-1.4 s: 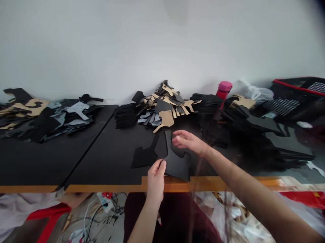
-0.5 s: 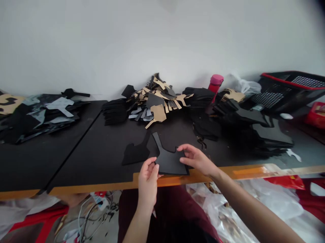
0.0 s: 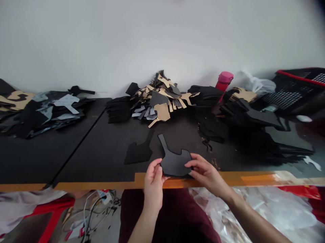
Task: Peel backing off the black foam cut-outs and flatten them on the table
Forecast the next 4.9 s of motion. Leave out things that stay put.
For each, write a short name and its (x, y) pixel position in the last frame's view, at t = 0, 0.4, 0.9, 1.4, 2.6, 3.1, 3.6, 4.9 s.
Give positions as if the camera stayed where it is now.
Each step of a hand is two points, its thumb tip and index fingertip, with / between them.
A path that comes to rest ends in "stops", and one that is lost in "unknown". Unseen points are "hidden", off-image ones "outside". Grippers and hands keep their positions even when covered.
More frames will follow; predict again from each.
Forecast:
thin grey cut-out sheet: (174, 163) (174, 160) (178, 151) (175, 161) (177, 164) stops
left hand: (161, 166)/(160, 160) (166, 163)/(164, 157) (163, 165)/(165, 158) (162, 169)/(170, 156) (164, 168)/(171, 161) (164, 167)/(171, 160) (164, 167)/(171, 160) (165, 171)/(168, 169)
right hand: (190, 173)/(185, 167) (189, 161)/(189, 164) (190, 152)/(189, 156) (189, 161)/(188, 161) (192, 167)/(188, 166) (191, 168)/(187, 166) (191, 168)/(186, 167) (191, 169)/(186, 168)

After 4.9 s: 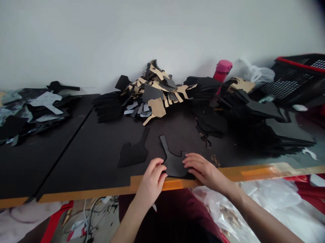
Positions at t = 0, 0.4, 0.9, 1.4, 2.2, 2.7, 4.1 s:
left hand: (163, 172)/(166, 170) (164, 173)/(167, 170) (163, 173)/(169, 174) (163, 173)/(168, 172) (163, 174)/(169, 173) (171, 173)/(171, 174) (169, 173)/(169, 170)
right hand: (190, 169)/(185, 168) (191, 170)/(185, 169) (192, 170)/(185, 169) (196, 176)/(186, 169) (192, 173)/(185, 164) (194, 171)/(189, 157) (194, 163)/(191, 159)

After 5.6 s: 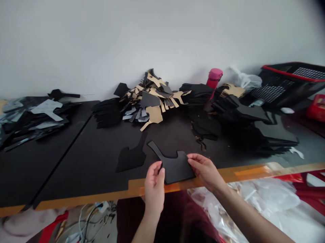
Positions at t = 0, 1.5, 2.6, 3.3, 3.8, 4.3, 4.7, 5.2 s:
thin grey cut-out sheet: (174, 168) (170, 166) (171, 163) (170, 159) (152, 133) (163, 152) (174, 171) (173, 176)
black foam cut-out: (177, 172) (173, 171) (176, 170) (175, 169) (170, 167) stops
left hand: (163, 168)/(160, 163) (165, 178)/(153, 162) (174, 177)/(174, 176) (170, 164)/(170, 167) (147, 131)/(145, 134) unknown
right hand: (188, 160)/(188, 157) (186, 176)/(181, 175) (186, 177)/(185, 179) (184, 185)/(178, 181) (183, 183)/(180, 183) (183, 182)/(180, 182) (191, 170)/(192, 172) (187, 171)/(190, 172)

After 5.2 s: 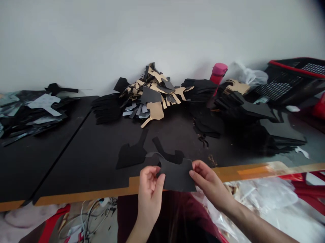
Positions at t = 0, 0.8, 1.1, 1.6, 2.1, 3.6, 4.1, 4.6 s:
thin grey cut-out sheet: (175, 175) (172, 163) (173, 162) (173, 162) (173, 163) (171, 164) (171, 164) (172, 161)
left hand: (160, 176)/(156, 170) (164, 163)/(165, 158) (165, 162)/(166, 157) (165, 161)/(165, 157) (164, 162)/(165, 158) (158, 161)/(165, 160) (157, 165)/(165, 158) (162, 162)/(164, 162)
right hand: (190, 169)/(192, 170) (185, 162)/(179, 158) (185, 161)/(179, 157) (185, 161)/(179, 157) (185, 161)/(179, 157) (183, 163)/(180, 157) (182, 163)/(179, 158) (182, 160)/(179, 158)

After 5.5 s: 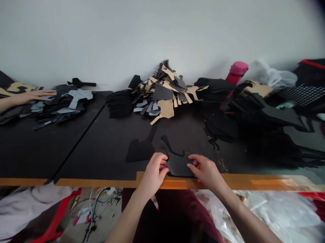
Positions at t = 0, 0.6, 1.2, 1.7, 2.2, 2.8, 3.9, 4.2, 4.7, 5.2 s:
left hand: (166, 168)/(168, 161) (166, 167)/(170, 169) (167, 169)/(173, 171) (166, 171)/(173, 171) (168, 173)/(172, 169) (167, 172)/(165, 158) (169, 168)/(170, 171) (169, 168)/(170, 171) (170, 163)/(171, 166) (169, 167)/(169, 169)
right hand: (190, 164)/(188, 159) (190, 164)/(188, 159) (189, 165)/(188, 158) (192, 172)/(189, 159) (176, 155)/(173, 149) (175, 154)/(173, 154) (176, 153)/(176, 151) stops

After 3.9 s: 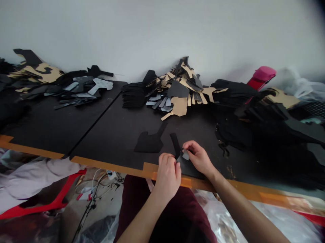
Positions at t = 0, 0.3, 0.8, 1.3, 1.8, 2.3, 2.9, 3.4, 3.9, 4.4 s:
left hand: (176, 164)/(177, 167) (176, 164)/(177, 167) (178, 159)/(179, 162) (176, 163)/(176, 165) (175, 164)/(175, 166) (177, 166)/(174, 159) (177, 169)/(182, 164) stops
right hand: (185, 151)/(185, 149) (184, 151)/(184, 149) (185, 151)/(184, 148) (185, 152)/(184, 149) (183, 153)/(183, 151) (183, 153)/(182, 150) (182, 152)/(177, 149) (178, 139)/(174, 139) (174, 139)/(172, 139) (175, 135)/(175, 135)

